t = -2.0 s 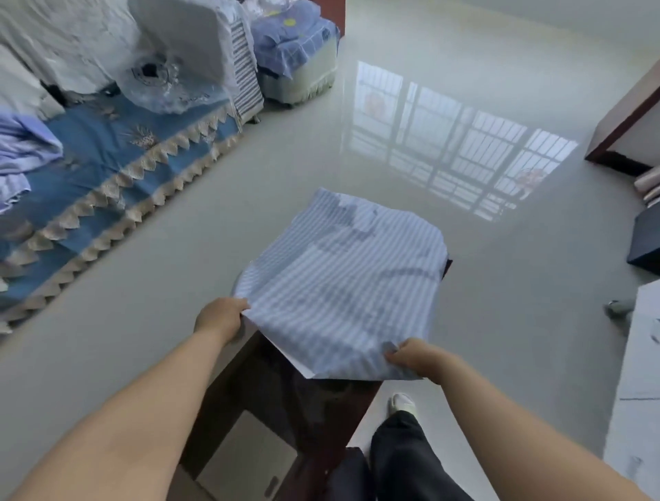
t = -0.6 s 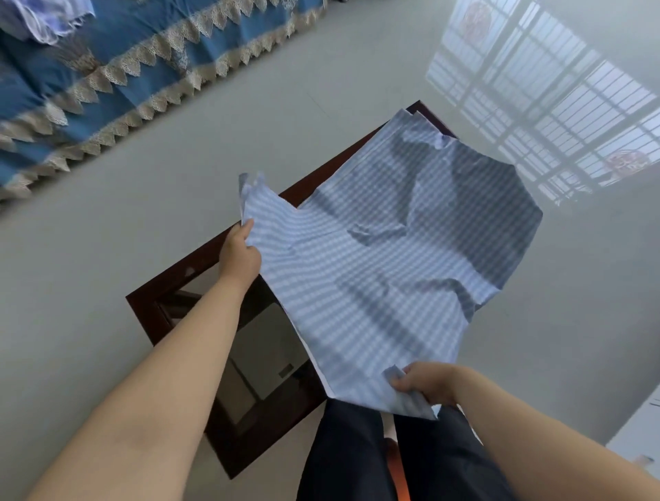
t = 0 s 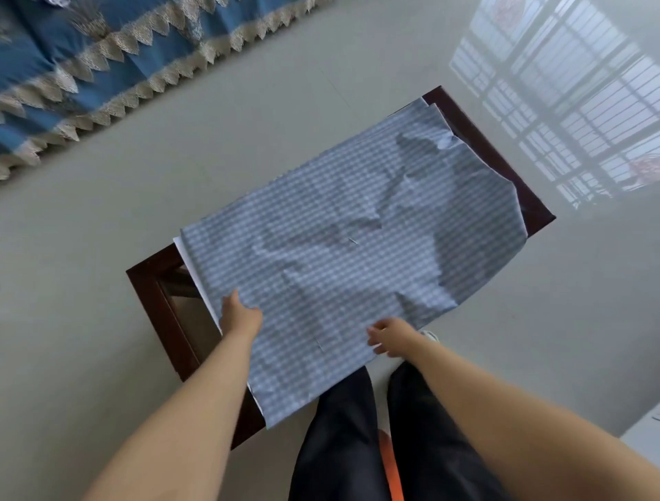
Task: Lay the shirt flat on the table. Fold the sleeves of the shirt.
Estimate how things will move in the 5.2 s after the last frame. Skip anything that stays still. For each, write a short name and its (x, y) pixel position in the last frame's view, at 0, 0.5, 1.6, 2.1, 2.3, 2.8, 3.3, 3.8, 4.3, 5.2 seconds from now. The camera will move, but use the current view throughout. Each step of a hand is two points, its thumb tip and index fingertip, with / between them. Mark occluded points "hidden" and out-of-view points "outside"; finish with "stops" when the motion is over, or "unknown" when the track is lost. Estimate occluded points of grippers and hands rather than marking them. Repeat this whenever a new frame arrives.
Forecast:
blue and white checked cloth (shirt): (351, 248) (351, 248) (361, 234) (368, 234) (365, 234) (363, 232) (381, 226) (388, 233) (377, 236) (367, 236)
left hand: (254, 307)/(234, 288) (384, 288)/(368, 269) (492, 208)/(469, 209) (485, 200)/(494, 214) (478, 206)/(473, 202) (499, 242)/(494, 238) (546, 212)/(523, 222) (473, 237)/(452, 237) (475, 250)/(458, 244) (459, 265)/(423, 264)
right hand: (366, 326)/(368, 334) (513, 263)/(509, 267) (498, 223)/(492, 217) (501, 225)/(487, 221) (495, 228)/(488, 233) (498, 222)/(489, 218) (534, 197)/(514, 199) (533, 232)/(546, 237) (540, 242)/(535, 249) (548, 243)/(545, 243)

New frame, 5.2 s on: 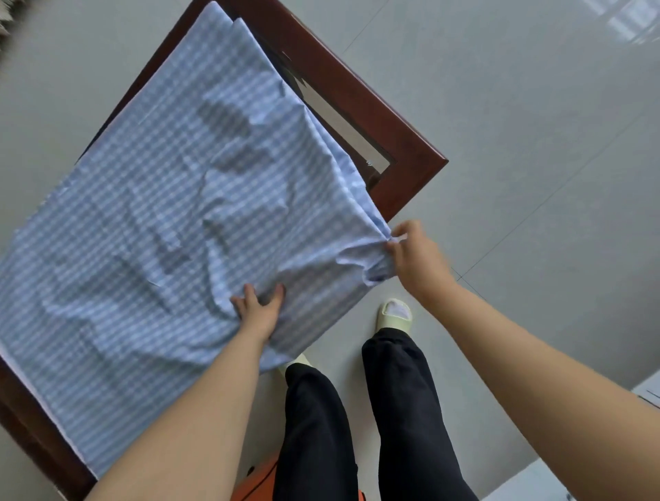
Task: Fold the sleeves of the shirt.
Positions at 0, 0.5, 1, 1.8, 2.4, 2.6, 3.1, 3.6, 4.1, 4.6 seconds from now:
blue and white checked cloth (shirt): (180, 253) (179, 252) (173, 256) (187, 238) (199, 218) (200, 205) (206, 197) (177, 198) (103, 273) hidden
left hand: (284, 283)/(248, 283) (275, 279)/(246, 282) (265, 281)/(248, 281) (264, 250)/(254, 253) (234, 152)/(215, 111) (243, 128)/(223, 86) (253, 72)/(262, 51) (211, 37)/(203, 24) (62, 30)/(47, 27) unknown
right hand: (388, 238)/(391, 235) (383, 245)/(390, 252) (356, 223)/(354, 226) (354, 197)/(375, 203) (322, 147)/(331, 155) (313, 134)/(314, 141) (294, 105)/(299, 114) (308, 107)/(308, 111) (284, 116)/(283, 125) unknown

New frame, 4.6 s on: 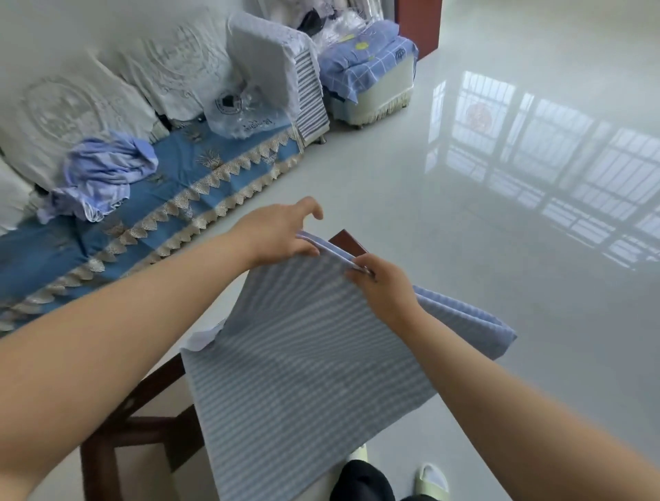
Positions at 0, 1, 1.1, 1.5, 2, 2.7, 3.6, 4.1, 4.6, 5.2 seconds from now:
blue and white checked cloth (shirt): (304, 362) (251, 282) (239, 271) (257, 268) (277, 254) (133, 266) (222, 237) (205, 238) (250, 247) (276, 223)
left hand: (317, 248)/(316, 223) (33, 51)/(49, 80) outside (214, 111)/(203, 110) (137, 56)/(157, 79) outside outside outside (36, 22)/(44, 81) outside
right hand: (348, 271)/(350, 272) (362, 168)/(390, 186) (340, 145)/(370, 159) (191, 109)/(231, 115) (319, 41)/(378, 26) outside outside outside outside (113, 9)/outside

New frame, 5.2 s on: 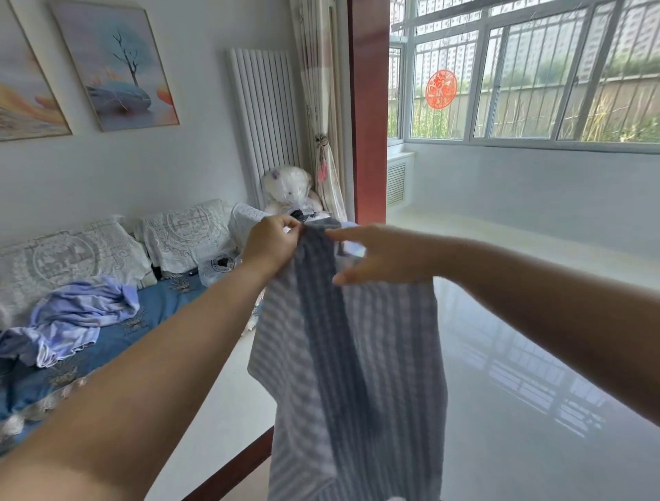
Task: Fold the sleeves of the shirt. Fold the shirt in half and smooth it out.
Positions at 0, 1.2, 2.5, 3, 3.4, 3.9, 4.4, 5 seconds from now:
blue and white checked cloth (shirt): (356, 367) (367, 372) (347, 380) (340, 377) (330, 352) (315, 350) (359, 339) (387, 356)
left hand: (302, 223)/(302, 231) (271, 351)/(268, 348) (316, 253)/(324, 254) (322, 246)/(317, 257) (288, 214)/(299, 220) (213, 204)/(227, 221) (246, 176)/(260, 185) (315, 219)/(318, 230)
right hand: (333, 280)/(323, 233) (401, 233)/(403, 239) (317, 265)/(331, 265) (323, 240)/(331, 250) (352, 241)/(365, 229) (389, 241)/(405, 236) (424, 184)/(416, 196) (441, 222)/(438, 236)

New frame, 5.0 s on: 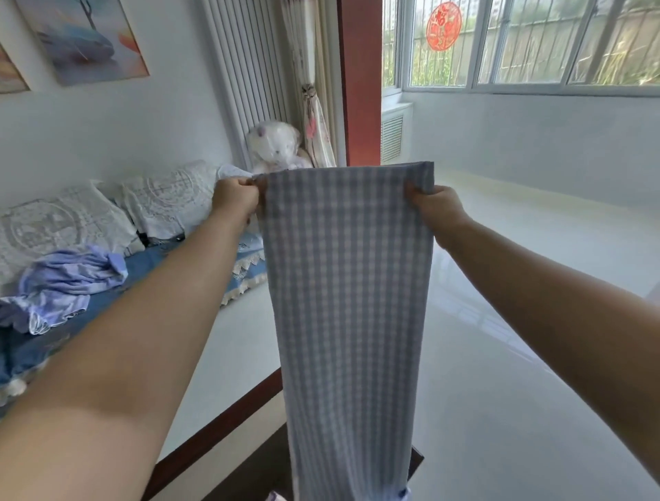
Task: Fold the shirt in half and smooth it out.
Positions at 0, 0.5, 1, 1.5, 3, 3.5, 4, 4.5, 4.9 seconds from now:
blue and white checked cloth (shirt): (348, 325) (375, 248) (278, 419) (251, 454) (287, 444) (299, 437) (303, 440) (311, 429) (308, 437)
left hand: (263, 181)/(266, 193) (279, 194)/(281, 186) (200, 387)/(208, 398) (125, 490)/(135, 481) (307, 435)/(299, 430) (347, 431)/(320, 426) (353, 440)/(323, 430) (342, 435)/(311, 429) (349, 432)/(329, 420)
right hand: (401, 182)/(399, 197) (407, 182)/(428, 214) (247, 466)/(262, 475) outside (386, 415)/(383, 423) (377, 411)/(388, 398) (370, 398)/(371, 399) (396, 378)/(398, 395) (376, 396)/(377, 392)

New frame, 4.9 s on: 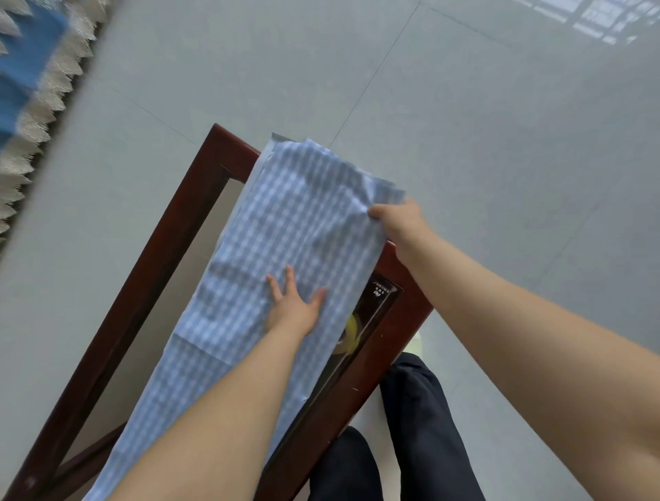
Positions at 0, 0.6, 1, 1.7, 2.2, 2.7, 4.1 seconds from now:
blue and white checked cloth (shirt): (253, 310) (278, 309) (287, 311) (288, 310) (283, 313) (281, 302) (300, 308)
left hand: (321, 282)/(285, 265) (301, 257)/(258, 234) (257, 225)/(242, 217) (254, 218)/(232, 203) (265, 245)/(270, 241) (259, 217)/(249, 222) (276, 231)/(250, 223)
right hand: (361, 217)/(362, 205) (348, 204)/(371, 167) (347, 218)/(336, 216) (318, 196)/(325, 173) (331, 202)/(328, 194) (318, 187)/(322, 169) (382, 193)/(406, 198)

